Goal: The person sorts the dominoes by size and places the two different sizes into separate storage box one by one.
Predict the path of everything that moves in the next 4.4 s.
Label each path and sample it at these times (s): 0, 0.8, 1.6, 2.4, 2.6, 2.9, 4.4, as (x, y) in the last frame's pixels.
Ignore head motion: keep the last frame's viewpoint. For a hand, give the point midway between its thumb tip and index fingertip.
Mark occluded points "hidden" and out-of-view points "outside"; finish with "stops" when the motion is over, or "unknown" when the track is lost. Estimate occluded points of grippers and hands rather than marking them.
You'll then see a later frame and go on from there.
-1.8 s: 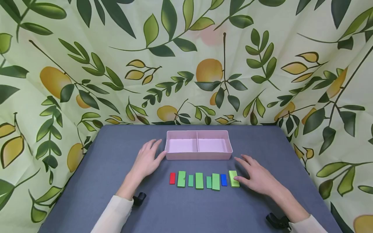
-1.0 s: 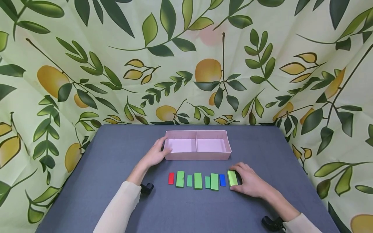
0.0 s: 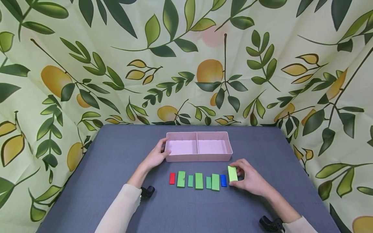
large lime-yellow domino: (233, 174) (229, 156) (218, 142) (206, 145) (205, 147) (203, 148) (201, 151)
right hand: (232, 177) (229, 158) (217, 145) (206, 147) (205, 149) (202, 151) (207, 148)

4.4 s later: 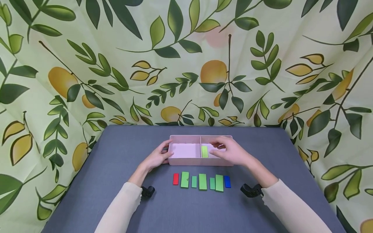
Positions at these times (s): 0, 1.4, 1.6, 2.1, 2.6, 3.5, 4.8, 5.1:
large green domino: (219, 183) (219, 183) (219, 183) (220, 183) (220, 180) (218, 154) (213, 147) (212, 148)
right hand: (211, 149) (217, 183) (217, 185) (216, 187) (216, 183) (215, 158) (210, 150) (210, 152)

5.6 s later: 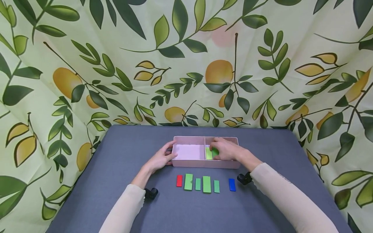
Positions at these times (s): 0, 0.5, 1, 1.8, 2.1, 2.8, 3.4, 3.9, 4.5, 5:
large green domino: (207, 184) (207, 184) (207, 184) (207, 184) (207, 184) (207, 184) (207, 184) (207, 185) (209, 182) (216, 172)
right hand: (214, 157) (213, 155) (214, 153) (215, 162) (213, 168) (206, 184) (204, 190) (203, 188) (206, 185) (213, 175)

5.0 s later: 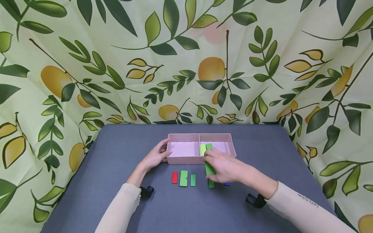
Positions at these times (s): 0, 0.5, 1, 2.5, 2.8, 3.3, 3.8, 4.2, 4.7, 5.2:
large green domino: (210, 168) (214, 149) (217, 143) (215, 149) stops
right hand: (207, 171) (212, 152) (215, 145) (213, 148) (211, 149) (200, 162) (189, 177) (182, 186) (181, 184) (187, 185)

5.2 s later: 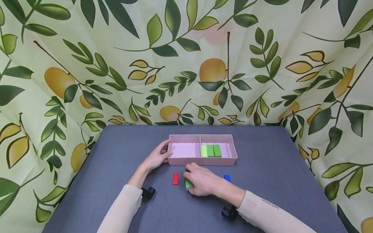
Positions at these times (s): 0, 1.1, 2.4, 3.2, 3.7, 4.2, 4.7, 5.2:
large green domino: (189, 182) (215, 163) (223, 147) (222, 149) (225, 150) stops
right hand: (187, 186) (213, 167) (223, 151) (220, 151) (219, 150) (227, 148) (234, 150) (234, 151)

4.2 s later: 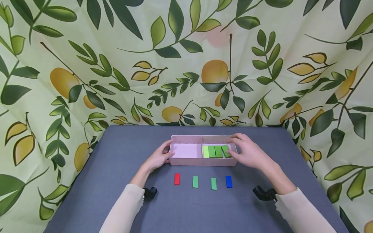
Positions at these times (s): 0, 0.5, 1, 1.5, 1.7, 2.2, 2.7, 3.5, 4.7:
left hand: (175, 148) (176, 147) (175, 147) (175, 145) (177, 147) (195, 164) (210, 178) (220, 188) (219, 192)
right hand: (229, 148) (235, 151) stops

